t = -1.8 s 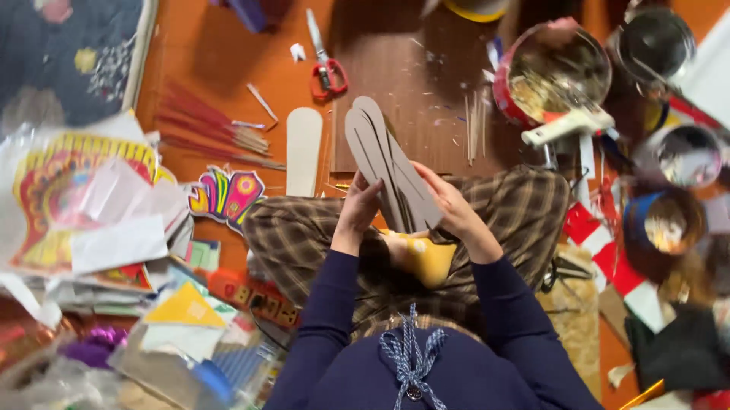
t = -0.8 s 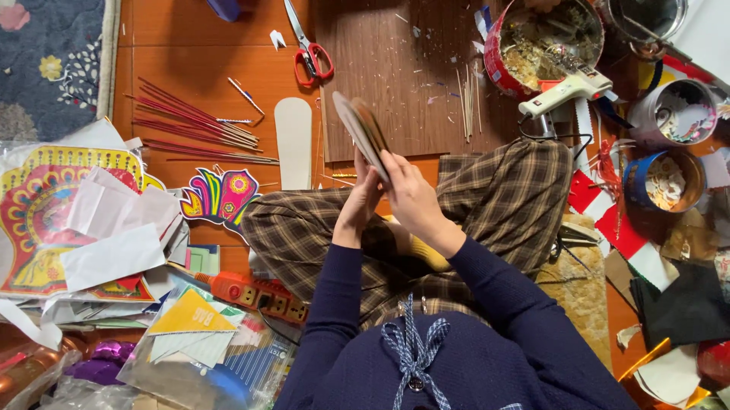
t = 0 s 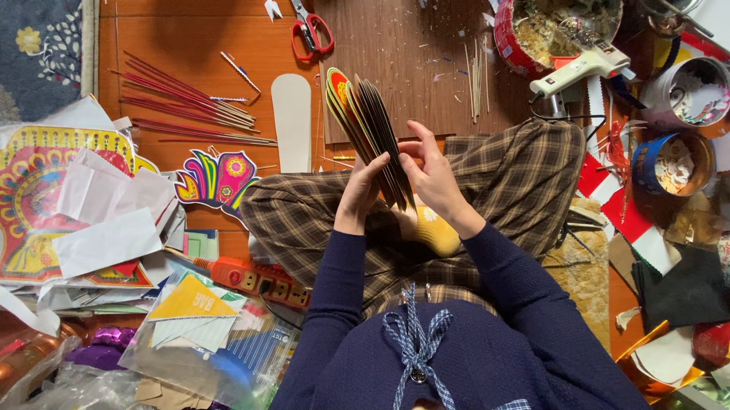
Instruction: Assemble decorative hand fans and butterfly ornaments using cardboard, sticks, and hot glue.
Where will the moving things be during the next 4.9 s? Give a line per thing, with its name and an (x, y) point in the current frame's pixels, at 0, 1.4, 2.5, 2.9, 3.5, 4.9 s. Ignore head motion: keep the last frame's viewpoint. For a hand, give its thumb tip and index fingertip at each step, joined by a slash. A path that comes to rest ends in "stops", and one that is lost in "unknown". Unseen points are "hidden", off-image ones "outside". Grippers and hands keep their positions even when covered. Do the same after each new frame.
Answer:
thick stack of cardboard fan blades: (370, 131) (369, 133) (370, 130) (371, 130) (370, 124) (401, 82)
left hand: (393, 155)/(377, 131) (389, 158)/(382, 140) (390, 161)/(381, 139) (390, 157)/(380, 136) (390, 154)/(367, 126) (398, 121)/(376, 91)
right hand: (401, 157)/(409, 121) (406, 152)/(402, 140) (395, 158)/(398, 143) (390, 165)/(393, 140) (397, 162)/(388, 145) (398, 109)/(395, 84)

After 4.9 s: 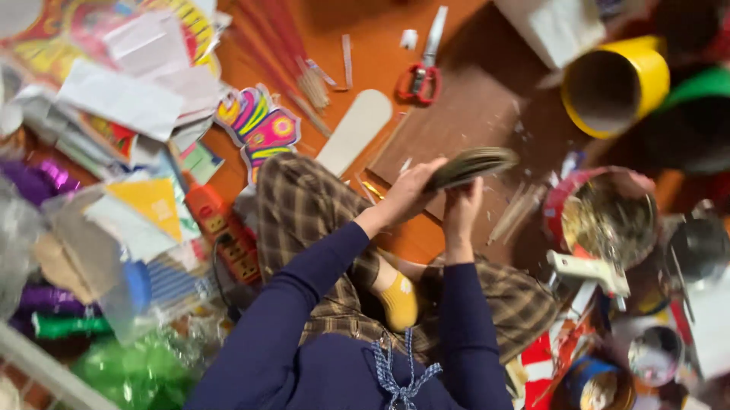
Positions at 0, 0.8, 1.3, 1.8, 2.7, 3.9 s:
thick stack of cardboard fan blades: (468, 169) (211, 136) (232, 136) stops
thin stack of cardboard fan blades: (355, 131) (355, 131) (369, 123) (380, 121) (385, 178) (398, 174)
left hand: (442, 194)/(446, 160) (220, 150)/(175, 127) (355, 116)/(356, 103) (378, 129)/(375, 126) (396, 178)/(399, 187) (410, 188)/(400, 172)
right hand: (450, 186)/(464, 168) (402, 208)/(401, 208) (376, 333)/(377, 334) (483, 344)/(474, 322) (422, 249)/(419, 260) (395, 228)/(420, 203)

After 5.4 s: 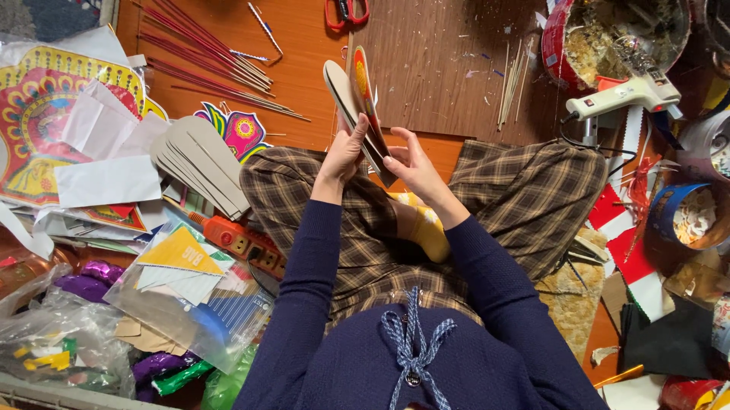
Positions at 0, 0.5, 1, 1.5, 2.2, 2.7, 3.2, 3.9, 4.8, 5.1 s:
few red-printed cardboard fan blades: (366, 96) (375, 96) (375, 100) (459, 51) (462, 76) stops
few red-printed cardboard fan blades: hidden hidden hidden hidden hidden hidden hidden (364, 111) (364, 99) (349, 105)
right hand: (382, 160)/(390, 129) (385, 153)/(386, 131) (389, 150)/(387, 137) (460, 95)/(464, 94) (378, 160)/(384, 124) (382, 155)/(384, 124) (387, 152)/(385, 126) (393, 146)/(393, 145) (391, 146)/(401, 147) (382, 152)/(386, 152)

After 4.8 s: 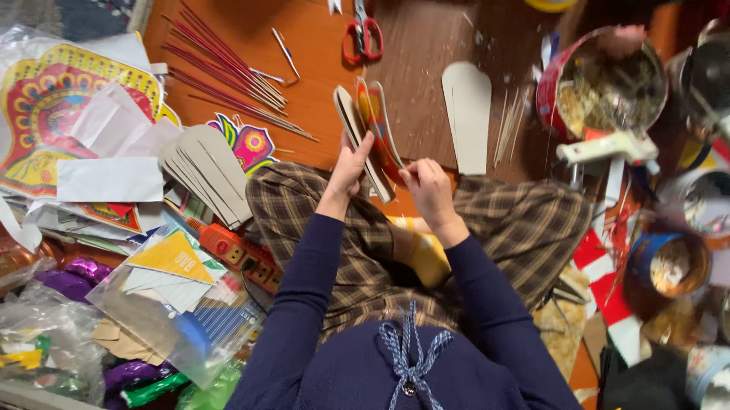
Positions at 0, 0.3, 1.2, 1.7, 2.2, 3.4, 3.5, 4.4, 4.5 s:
few red-printed cardboard fan blades: (380, 125) (365, 130) (357, 134) (350, 134) (353, 133) (360, 130) (363, 129) (368, 135) (368, 136)
right hand: (400, 171)/(409, 172) (391, 176)/(395, 176) (388, 182)/(379, 171) (386, 182)/(374, 168) (384, 182)/(374, 168) (384, 183)/(379, 164) (386, 183)/(380, 163) stops

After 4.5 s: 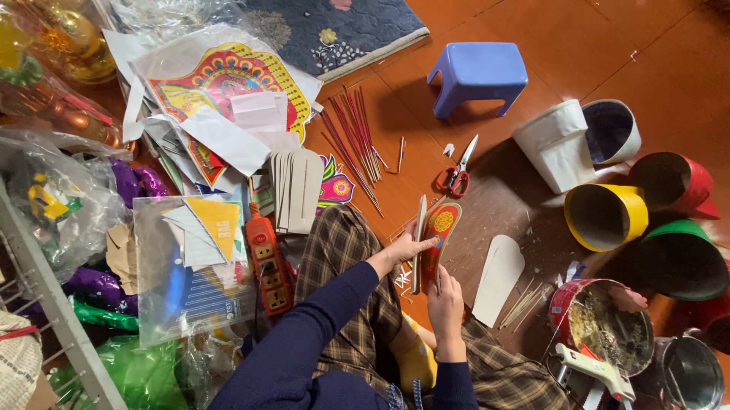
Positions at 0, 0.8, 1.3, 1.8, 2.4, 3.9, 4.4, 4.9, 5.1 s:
thick stack of cardboard fan blades: (297, 190) (297, 190) (297, 190) (297, 190) (297, 190) (297, 184) (300, 163) (419, 239) (400, 232)
thin stack of cardboard fan blades: (419, 241) (414, 234) (389, 189) (392, 197) (396, 190) stops
few red-printed cardboard fan blades: (437, 240) (442, 242) (449, 250) (451, 252) (438, 251) (463, 260) stops
left hand: (442, 239)/(425, 218) (434, 229)/(417, 210) (391, 187)/(391, 185) (374, 184)/(369, 176) (452, 260)/(428, 238) (306, 202)/(268, 178) (304, 190)/(280, 171) (423, 270)/(411, 239) (415, 254)/(394, 228)
right hand: (429, 283)/(438, 264) (435, 281)/(444, 262) (443, 282)/(451, 264) (444, 285)/(452, 267) (429, 282)/(438, 263) (436, 288)/(449, 265) (436, 280)/(445, 264) (403, 280)/(430, 254) (407, 287)/(421, 259)

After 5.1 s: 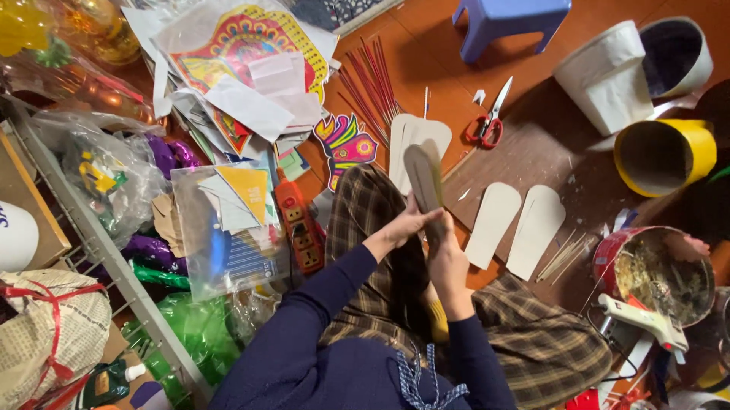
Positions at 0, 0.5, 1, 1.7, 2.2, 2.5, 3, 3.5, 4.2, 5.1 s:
left hand: (441, 209)/(419, 185) (434, 202)/(420, 181) (429, 211)/(429, 188) (431, 213)/(429, 183) (430, 212)/(427, 179) (431, 213)/(429, 178) (428, 213)/(427, 179) (430, 214)/(430, 181) stops
right hand: (434, 242)/(447, 213) (409, 243)/(435, 205) (433, 231)/(445, 211) (444, 228)/(445, 213) (448, 230)/(447, 216) (444, 229)/(451, 216) (445, 228)/(454, 216) (442, 229)/(445, 212) (441, 228)/(444, 209) (424, 230)/(442, 212)

